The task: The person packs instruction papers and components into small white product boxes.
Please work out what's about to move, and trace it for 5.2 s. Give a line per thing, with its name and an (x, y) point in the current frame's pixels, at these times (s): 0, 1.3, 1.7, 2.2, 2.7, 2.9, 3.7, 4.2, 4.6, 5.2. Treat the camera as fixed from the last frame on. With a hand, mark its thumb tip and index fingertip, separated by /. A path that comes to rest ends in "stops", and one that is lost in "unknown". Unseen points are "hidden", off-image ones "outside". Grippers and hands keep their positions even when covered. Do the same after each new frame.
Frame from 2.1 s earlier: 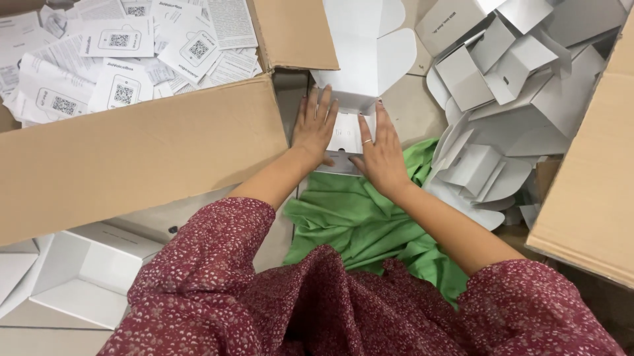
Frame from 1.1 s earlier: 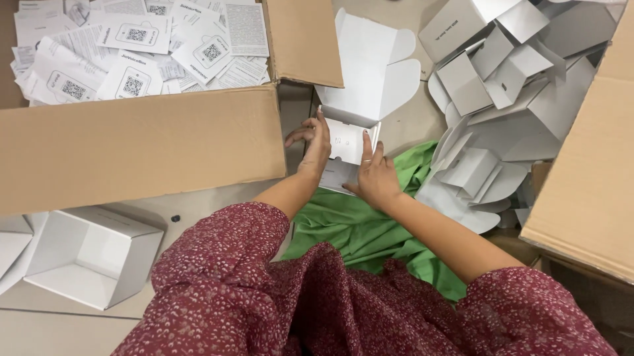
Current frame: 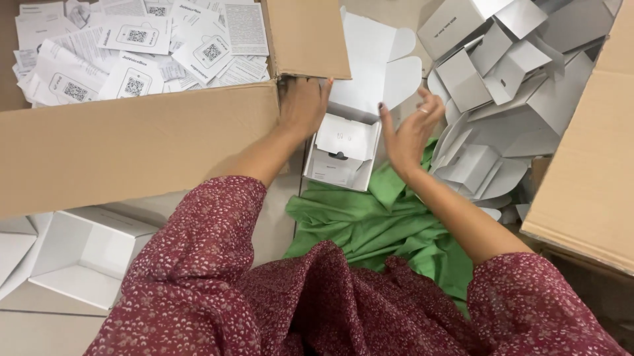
white product box: (344, 146) (355, 162) (367, 140) (372, 135) (370, 138) (367, 134) (367, 135) (380, 145) (370, 127) (360, 130)
left hand: (334, 86)/(316, 84) (346, 101)/(340, 100) (367, 86)/(361, 84) (340, 116)/(341, 110) (344, 133)/(334, 140) (336, 136)/(328, 142) (327, 152)/(319, 134) (350, 145)/(357, 132) (342, 161)/(369, 125) (342, 164)/(354, 131)
right hand: (379, 107)/(420, 90) (415, 120)/(442, 85) (434, 114)/(445, 90) (414, 129)/(417, 128) (403, 145)/(402, 142) (405, 153)/(402, 145) (382, 175)/(384, 159) (407, 156)/(443, 103) (374, 179)/(382, 129) (363, 174)/(368, 135)

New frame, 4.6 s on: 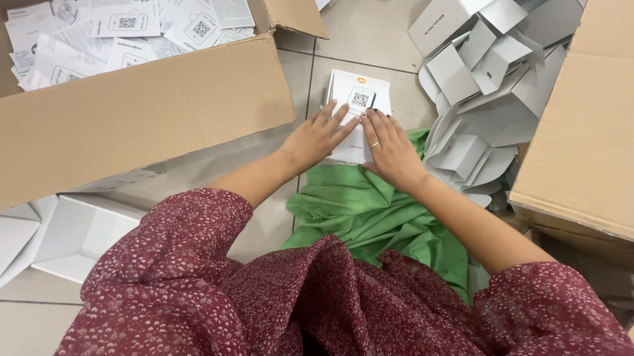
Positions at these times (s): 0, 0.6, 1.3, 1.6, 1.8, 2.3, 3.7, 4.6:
white product box: (357, 117) (349, 123) (344, 117) (376, 88) (368, 32) outside hidden hidden
left hand: (331, 151)/(355, 114) (333, 156)/(343, 124) (342, 96)/(330, 82) (368, 71)/(340, 51) (338, 3)/outside outside outside outside
right hand: (362, 166)/(366, 115) (353, 163)/(355, 126) (366, 112)/(362, 117) (404, 81)/(410, 81) (394, 33)/(408, 23) (24, 208)/(21, 148) outside outside

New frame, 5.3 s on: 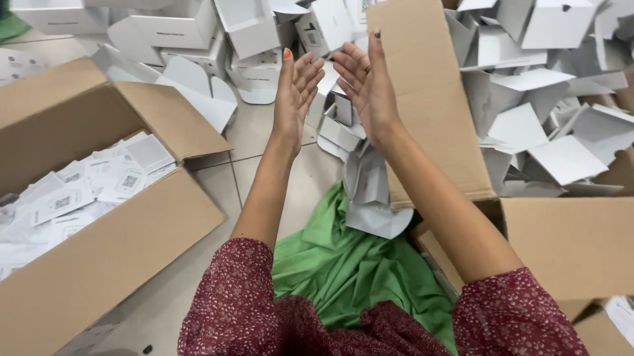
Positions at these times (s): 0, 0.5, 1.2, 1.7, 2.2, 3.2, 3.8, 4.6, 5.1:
white product box: (325, 89) (325, 89) (325, 89) (325, 89) (311, 89) (331, 83) (259, 155) (269, 184) (268, 187)
left hand: (286, 61)/(311, 58) (390, 85)/(408, 82) (208, 110)/(218, 122) (281, 135)/(270, 122) (297, 155)/(283, 149) (257, 133)/(247, 132) (230, 136)/(221, 136) (267, 221)/(260, 220) (265, 219)/(257, 216)
right hand: (380, 42)/(346, 47) (501, 85)/(443, 77) (246, 135)/(262, 109) (302, 154)/(304, 121) (296, 106)/(307, 85) (362, 83)/(354, 85) (265, 168)/(280, 161) (300, 217)/(283, 205) (288, 214)/(285, 194)

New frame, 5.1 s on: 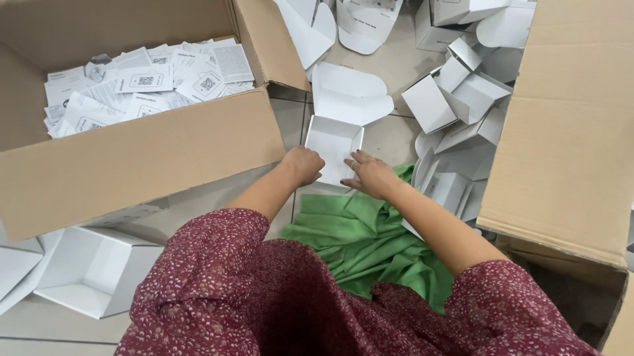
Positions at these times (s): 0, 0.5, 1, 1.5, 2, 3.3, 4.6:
white product box: (333, 146) (335, 126) stops
instruction leaflets: (204, 84) (204, 84) (204, 84) (204, 84) (210, 85) (195, 72) (223, 74)
left hand: (317, 178)/(310, 172) (300, 116)/(299, 104) (185, 124)/(163, 106) (169, 107)/(169, 106) (192, 89)/(185, 77) (143, 30)/(140, 27) (219, 112)/(232, 102)
right hand: (345, 182)/(348, 160) (317, 106)/(322, 82) (214, 142)/(202, 100) (222, 87)/(221, 79) (223, 90)/(230, 84) (199, 64)/(201, 57) (227, 91)/(235, 61)

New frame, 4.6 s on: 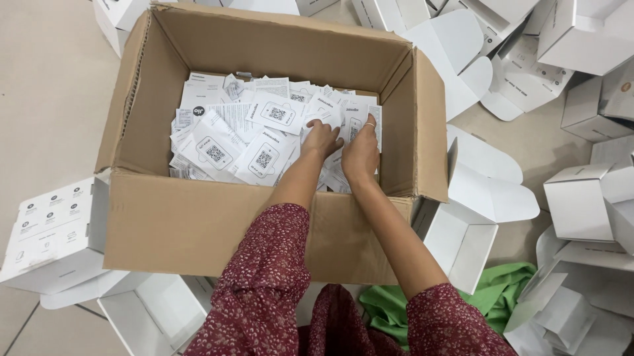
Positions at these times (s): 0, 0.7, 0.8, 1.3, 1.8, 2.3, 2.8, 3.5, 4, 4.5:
instruction leaflets: (355, 124) (360, 111) (360, 113) (344, 123) (339, 108) (328, 119) (337, 128) (309, 130) (308, 136) (318, 126)
QR code leaflet: (276, 114) (276, 114) (276, 114) (276, 114) (276, 114) (276, 114) (276, 114) (276, 114) (276, 114) (255, 57)
left hand: (324, 148)/(339, 139) (306, 102)/(308, 105) (301, 92)/(307, 92) (307, 72)/(306, 72) (348, 90)/(344, 90) (315, 81)/(315, 80) (279, 82)/(278, 81) (246, 98)/(248, 81) (244, 99)/(245, 91) (237, 65)/(233, 64)
right hand: (353, 142)/(373, 114) (367, 124)/(385, 91) (369, 126)/(387, 82) (356, 121)/(356, 103) (341, 114)/(342, 106) (374, 107)/(350, 115) (354, 117)/(355, 112) (326, 126)/(327, 115) (324, 133)/(322, 123) (337, 118)/(339, 108)

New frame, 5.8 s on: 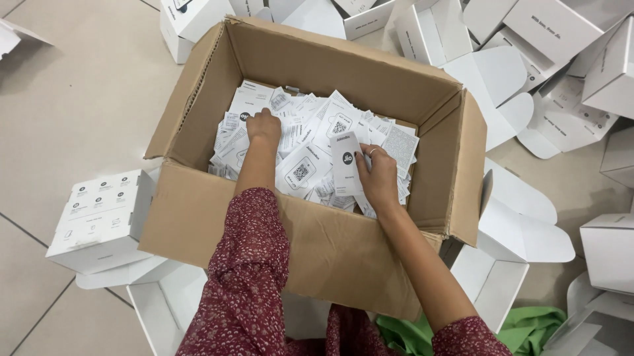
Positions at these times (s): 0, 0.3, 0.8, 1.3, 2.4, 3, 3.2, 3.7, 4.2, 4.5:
instruction leaflets: (347, 163) (346, 164) (344, 169) (342, 174) (347, 167) (467, 189) (551, 263) (442, 291) (436, 307) (434, 304)
small clear packet: (279, 100) (279, 100) (279, 100) (279, 100) (286, 87) (618, 257) outside (495, 320) (509, 342) (508, 335)
left hand: (271, 130)/(270, 125) (262, 123)/(266, 108) (272, 123)/(281, 108) (283, 110)/(277, 99) (282, 108)/(282, 97) (442, 115)/(443, 117) (516, 217)/(506, 217) (449, 271)/(442, 265) (443, 284)/(443, 272) (428, 289)/(438, 282)
right hand: (358, 153)/(357, 146) (357, 154)/(357, 147) (353, 158)/(355, 150) (352, 162)/(352, 156) (357, 158)/(357, 153) (500, 189)/(494, 174) (583, 268)/(570, 251) (464, 304)/(477, 281) (463, 306)/(460, 285) (475, 303)/(472, 287)

